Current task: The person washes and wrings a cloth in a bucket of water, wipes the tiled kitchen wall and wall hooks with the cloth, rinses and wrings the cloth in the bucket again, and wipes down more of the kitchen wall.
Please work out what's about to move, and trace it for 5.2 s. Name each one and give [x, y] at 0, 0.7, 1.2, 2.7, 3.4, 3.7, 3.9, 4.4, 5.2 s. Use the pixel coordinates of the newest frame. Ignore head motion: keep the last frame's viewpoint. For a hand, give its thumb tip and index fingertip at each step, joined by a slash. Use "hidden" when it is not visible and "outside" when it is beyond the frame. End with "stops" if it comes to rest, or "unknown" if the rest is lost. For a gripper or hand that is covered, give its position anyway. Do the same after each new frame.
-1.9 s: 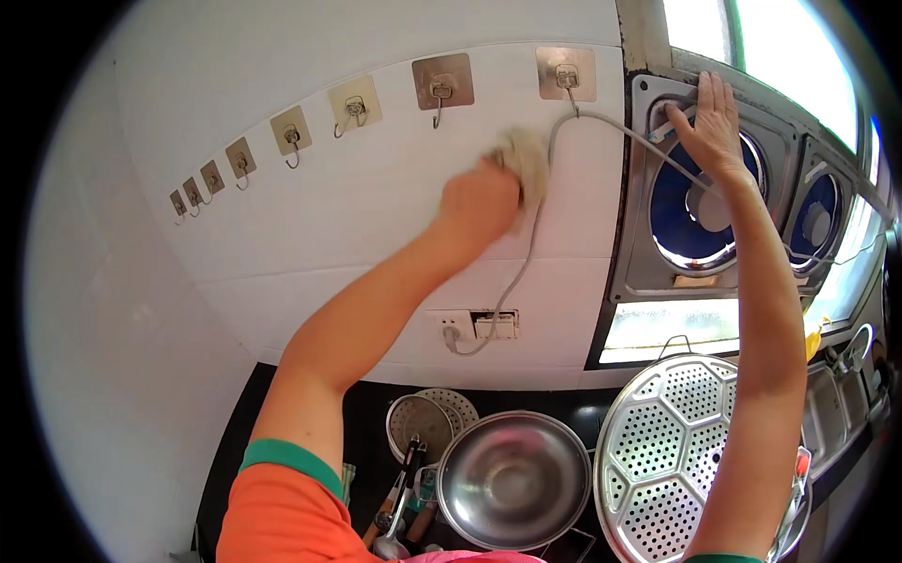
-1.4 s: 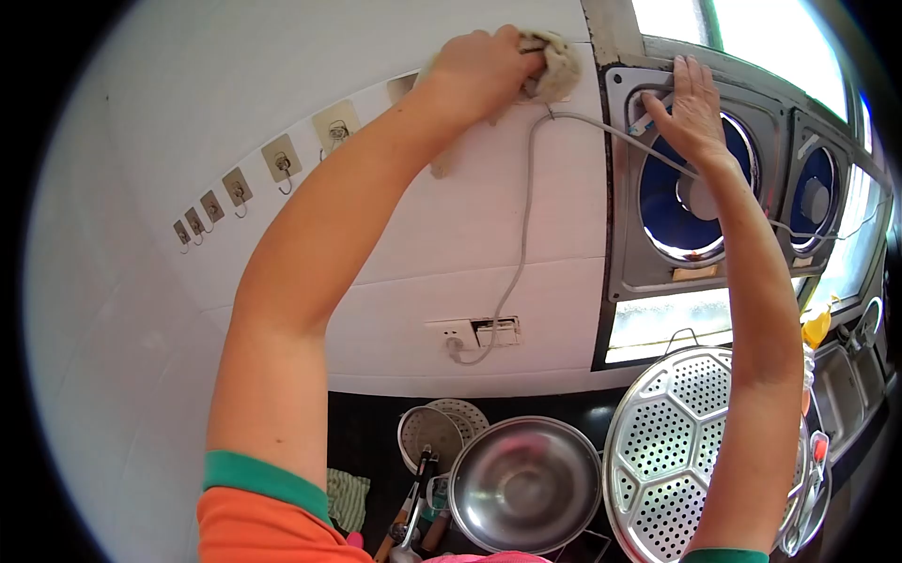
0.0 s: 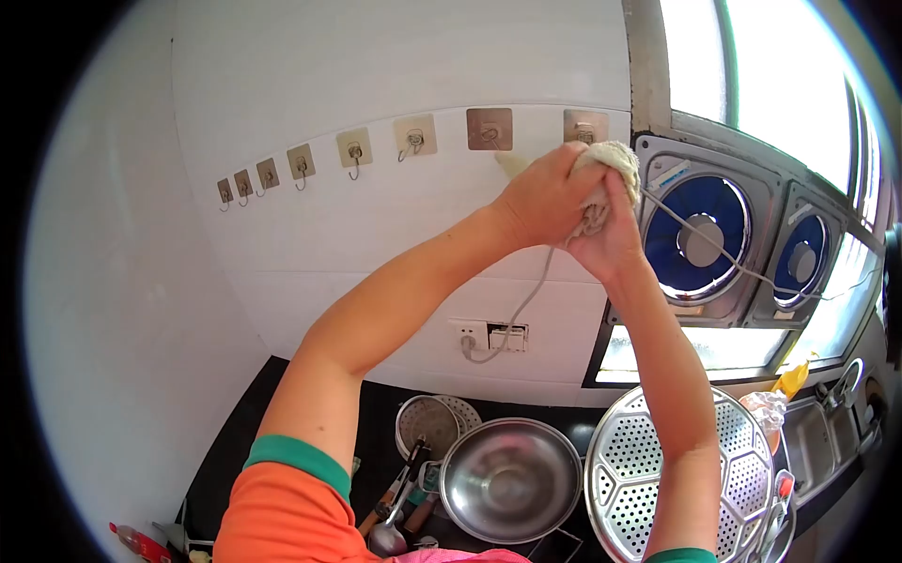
beige cleaning cloth: [603, 180] [532, 165] [528, 121] [519, 156] [499, 157] [552, 168] [622, 149] [605, 145] [620, 191]
left hand: [587, 201]/[611, 168] [475, 151]/[488, 156] [477, 155]/[480, 151] [479, 167]/[475, 166] stops
right hand: [613, 166]/[572, 158] [540, 144]/[539, 131] [540, 79]/[518, 77] [519, 118]/[511, 114] [496, 117]/[484, 111] [534, 122]/[525, 118] [605, 90]/[591, 79] [610, 142]/[598, 127] [620, 180]/[615, 167]

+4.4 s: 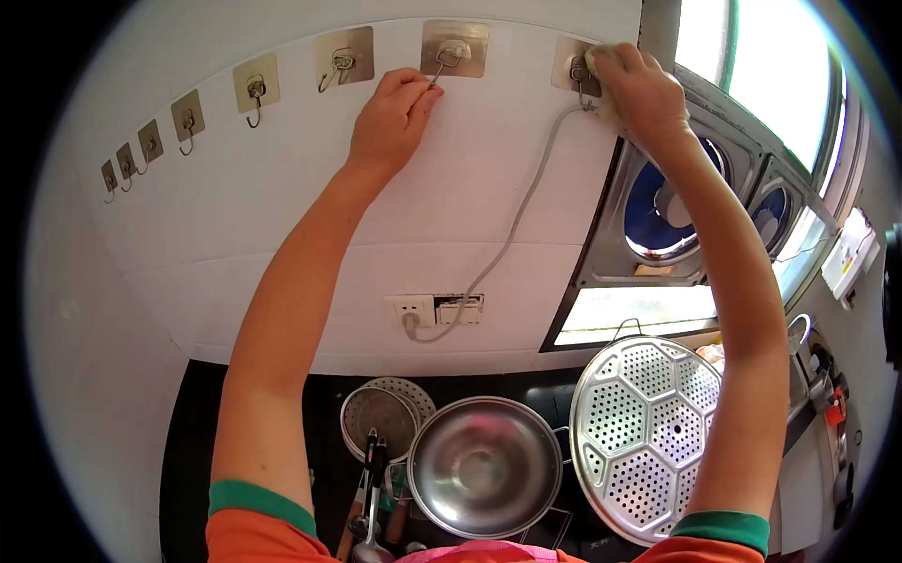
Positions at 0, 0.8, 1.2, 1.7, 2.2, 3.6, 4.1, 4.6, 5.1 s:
beige cleaning cloth: [606, 84] [617, 141] [628, 66] [628, 78] [614, 82] [628, 83] [527, 111] [535, 228] [576, 168]
right hand: [611, 82]/[601, 63] [618, 129]/[614, 112] [636, 54]/[631, 29] [634, 83]/[614, 50] [622, 95]/[609, 60] [635, 105]/[607, 70] [545, 79]/[559, 57] [545, 208]/[554, 181] [583, 175]/[588, 151]

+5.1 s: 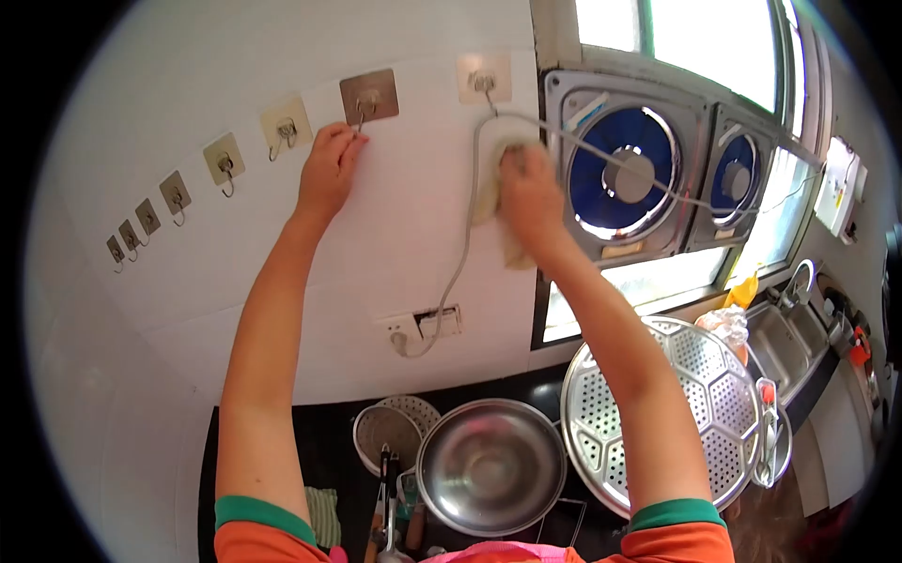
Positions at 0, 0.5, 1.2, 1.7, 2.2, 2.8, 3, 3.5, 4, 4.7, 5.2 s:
beige cleaning cloth: [502, 172] [541, 124] [564, 41] [401, 25] [434, 18] outside outside [307, 22] outside outside outside
left hand: [357, 141]/[360, 136] [361, 158]/[367, 139] [363, 165]/[363, 137] [363, 170]/[363, 139] [360, 172]/[363, 140] [355, 177]/[361, 141] [364, 178]/[365, 141] [366, 200]/[362, 154] [363, 210]/[363, 162] stops
right hand: [510, 176]/[509, 153] [549, 87]/[535, 57] [576, 57]/[566, 51] [396, 55]/[388, 52] [415, 32]/[414, 31] outside outside [299, 40]/[295, 36] outside outside outside

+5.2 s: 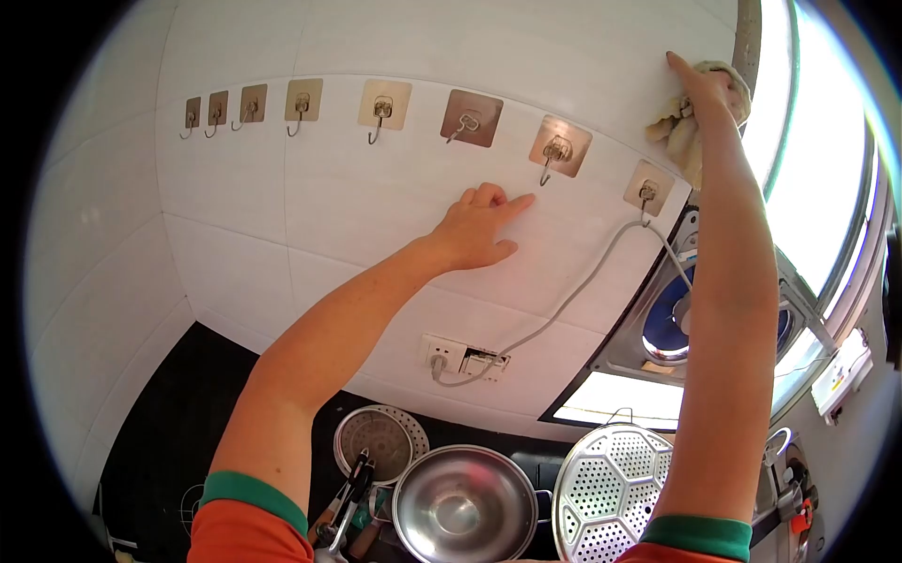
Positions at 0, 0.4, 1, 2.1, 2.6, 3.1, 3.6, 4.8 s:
beige cleaning cloth: [696, 115] [701, 119] [517, 47] [709, 331] [552, 450] outside hidden hidden
left hand: [506, 247]/[525, 200] [506, 246]/[525, 200] [508, 248]/[530, 200] [376, 430]/[393, 383] outside outside unknown
right hand: [677, 62]/[728, 82] [705, 82]/[726, 88] [481, 66]/[473, 46] [719, 276]/[720, 275] [560, 402]/[561, 370] outside unknown

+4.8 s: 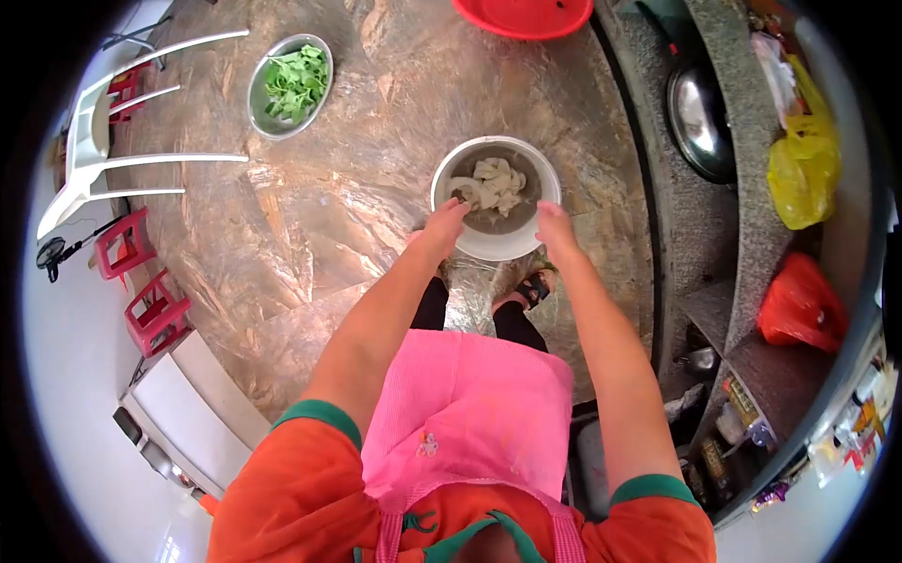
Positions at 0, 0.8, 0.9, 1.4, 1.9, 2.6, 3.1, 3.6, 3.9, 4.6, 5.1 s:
beige cleaning cloth: [492, 187] [490, 188] [483, 198] [487, 202] [484, 184] [487, 196] [498, 206] [503, 209] [492, 191] [480, 408] outside
left hand: [468, 203]/[456, 197] [481, 166]/[490, 180] [486, 173]/[496, 183] [485, 192]/[492, 191] [468, 177]/[471, 187] [483, 199]/[483, 188] [507, 222]/[516, 212] [512, 207]/[505, 197] [494, 185]/[487, 190] [496, 414]/[506, 394] outside
right hand: [536, 212]/[537, 201] [492, 191]/[494, 199] [484, 199]/[490, 208] [495, 174]/[495, 180] [489, 197]/[496, 189] [502, 180]/[508, 176] [502, 187]/[486, 189] [498, 186]/[484, 191] [495, 189]/[479, 199] [568, 383]/[559, 377] outside

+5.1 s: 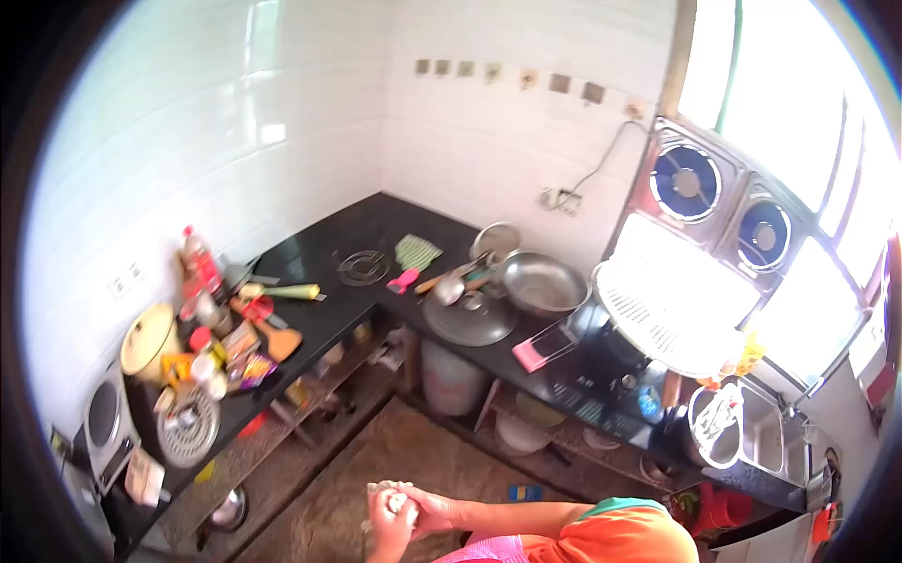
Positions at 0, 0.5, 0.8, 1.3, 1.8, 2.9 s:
beige cleaning cloth: [390, 500] [582, 285] [619, 157] [642, 52] [563, 39] [655, 59]
left hand: [408, 503]/[396, 495] [567, 318]/[565, 287] [508, 244]/[508, 229] [451, 181]/[452, 175] [471, 174]/[473, 166] [566, 44]/[574, 39]
right hand: [400, 483]/[380, 497] [592, 273]/[566, 263] [630, 139]/[622, 134] [636, 39]/[648, 36] [539, 43]/[538, 33] [648, 63]/[652, 53]

